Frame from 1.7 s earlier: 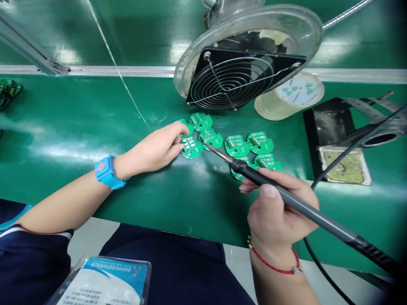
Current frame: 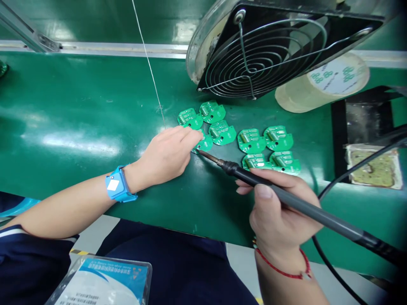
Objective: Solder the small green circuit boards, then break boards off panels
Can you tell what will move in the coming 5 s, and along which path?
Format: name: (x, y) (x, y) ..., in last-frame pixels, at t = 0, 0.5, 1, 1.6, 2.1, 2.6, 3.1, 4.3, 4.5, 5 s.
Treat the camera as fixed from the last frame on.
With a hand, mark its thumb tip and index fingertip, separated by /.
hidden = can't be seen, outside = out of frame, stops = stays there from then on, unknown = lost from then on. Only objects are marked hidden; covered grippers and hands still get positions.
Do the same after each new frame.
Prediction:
soldering iron: (298, 205) (299, 205) (301, 210) (293, 204) (298, 206) (278, 207) (294, 200) (335, 201) (334, 200) (332, 198)
solder wire: (157, 95) (160, 96) (137, 99) (148, 98) (155, 103) (179, 91) (182, 88) (150, 91) (153, 93) (159, 95)
left hand: (184, 146)/(195, 145) (199, 147)/(201, 148) (175, 144)/(188, 149) (182, 145)/(194, 145) (188, 150)/(201, 149) (225, 182)/(230, 191) (235, 172)/(245, 176) (187, 130)/(192, 136) (191, 132)/(195, 138) (200, 133)/(201, 139)
right hand: (252, 183)/(254, 170) (250, 182)/(254, 170) (257, 186)/(259, 173) (254, 183)/(257, 171) (256, 185)/(258, 170) (236, 183)/(249, 167) (246, 179)/(270, 157) (278, 175)/(288, 164) stops

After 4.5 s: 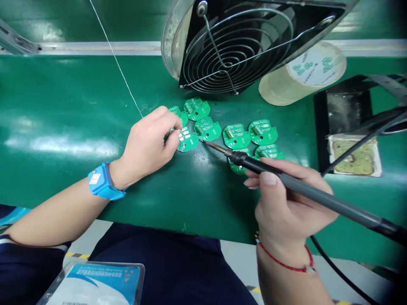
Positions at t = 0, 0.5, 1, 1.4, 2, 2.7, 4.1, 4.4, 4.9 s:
soldering iron: (308, 191) (306, 190) (314, 192) (339, 194) outside outside (282, 151) (262, 152) (257, 152)
solder wire: (130, 93) (138, 95) (140, 93) (141, 95) (178, 64) (172, 52) (83, 80) (91, 84) (106, 91)
panel of four small green circuit boards: (253, 146) (253, 146) (253, 146) (253, 146) (257, 148) (260, 146) (187, 126) stops
left hand: (173, 131)/(178, 136) (182, 132)/(185, 137) (185, 131)/(188, 135) (188, 146)/(193, 149) (227, 130)/(222, 135) (226, 128)/(223, 131) (141, 124)/(147, 130) (140, 122)/(146, 128) (151, 126)/(155, 132)
right hand: (257, 169)/(265, 157) (257, 168)/(266, 157) (265, 169)/(278, 156) (290, 169)/(305, 156) (396, 179)/(393, 165) outside (237, 136)/(236, 130) (228, 140)/(228, 135) (226, 142)/(227, 135)

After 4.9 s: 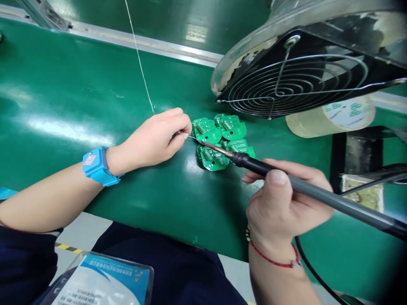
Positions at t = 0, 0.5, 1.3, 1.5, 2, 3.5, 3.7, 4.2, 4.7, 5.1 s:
soldering iron: (305, 188) (307, 188) (368, 198) (356, 193) (347, 192) (346, 201) (337, 196) (342, 200) (299, 203) (294, 215)
solder wire: (146, 89) (153, 93) (179, 65) (175, 70) (189, 77) (176, 96) (166, 102) (163, 96) (181, 104) (180, 97)
panel of four small green circuit boards: (223, 141) (223, 141) (230, 143) (230, 144) (230, 144) (230, 142) stops
left hand: (182, 133)/(185, 140) (191, 134)/(192, 140) (210, 122)/(214, 129) (218, 121)/(220, 128) (225, 126)/(224, 136) (217, 157)/(232, 152) (208, 152)/(222, 149) (200, 145)/(213, 142) (214, 171)/(232, 164) (224, 177)/(232, 178)
right hand: (268, 169)/(270, 162) (267, 167)/(269, 159) (329, 170)/(320, 163) (320, 167)/(308, 162) (312, 166)/(302, 161) (297, 174)/(300, 163) (290, 171)/(292, 161) (298, 173)/(299, 164) (257, 183)/(279, 161) (247, 184)/(266, 171)

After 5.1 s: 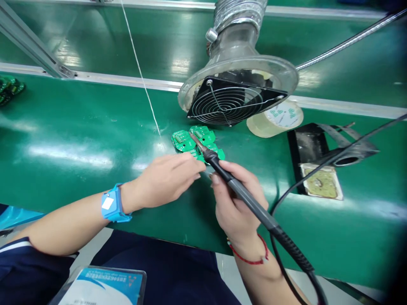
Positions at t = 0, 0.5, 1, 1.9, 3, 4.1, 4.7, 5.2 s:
soldering iron: (243, 193) (272, 196) (268, 205) (267, 202) (300, 204) (298, 206) (299, 205) (309, 210)
solder wire: (155, 119) (148, 126) (142, 117) (147, 121) (163, 113) (175, 111) (177, 109) (169, 99)
left hand: (194, 172)/(200, 172) (175, 168)/(179, 174) (163, 157)/(167, 162) (173, 159)/(174, 165) (187, 157)/(187, 164) (202, 158)/(197, 162) (210, 156)/(201, 162) (204, 147)/(196, 151)
right hand: (214, 177)/(219, 163) (241, 181)/(250, 167) (238, 194)/(238, 184) (237, 191)/(237, 181) (273, 192)/(278, 184) (266, 188)/(266, 182) (264, 188)/(265, 181) (276, 190)/(277, 182)

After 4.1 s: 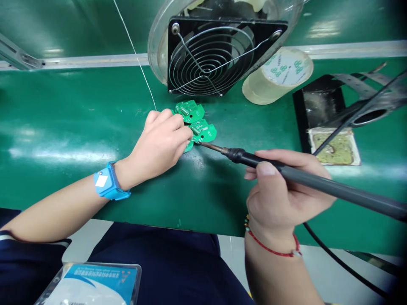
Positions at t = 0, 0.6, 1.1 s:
soldering iron: (299, 176) (299, 175) (312, 179)
solder wire: (148, 85) (150, 82) (137, 69)
left hand: (188, 138)/(184, 143) (196, 134)/(189, 142) (188, 124)/(182, 131)
right hand: (260, 160)/(260, 154) (258, 160)/(259, 152) (271, 160)/(272, 151)

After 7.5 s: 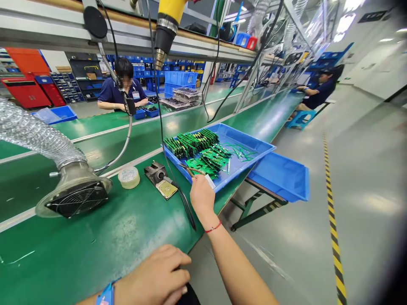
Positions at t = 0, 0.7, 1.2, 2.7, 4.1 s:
blue tray of circuit board panels: (218, 154) (232, 153) stops
small pliers: (191, 171) (227, 210) (254, 221) (242, 178) (237, 178)
green circuit board panel with edge strips: hidden hidden (221, 157) (221, 162) (216, 189)
left hand: (185, 286)/(187, 282) (234, 214)/(237, 212) (220, 152)/(210, 153) (215, 149)/(213, 153) (219, 178)/(213, 176)
right hand: (197, 178)/(196, 181) (215, 221)/(234, 201) (252, 218)/(244, 210) (245, 183)/(238, 180) (247, 187)/(237, 188)

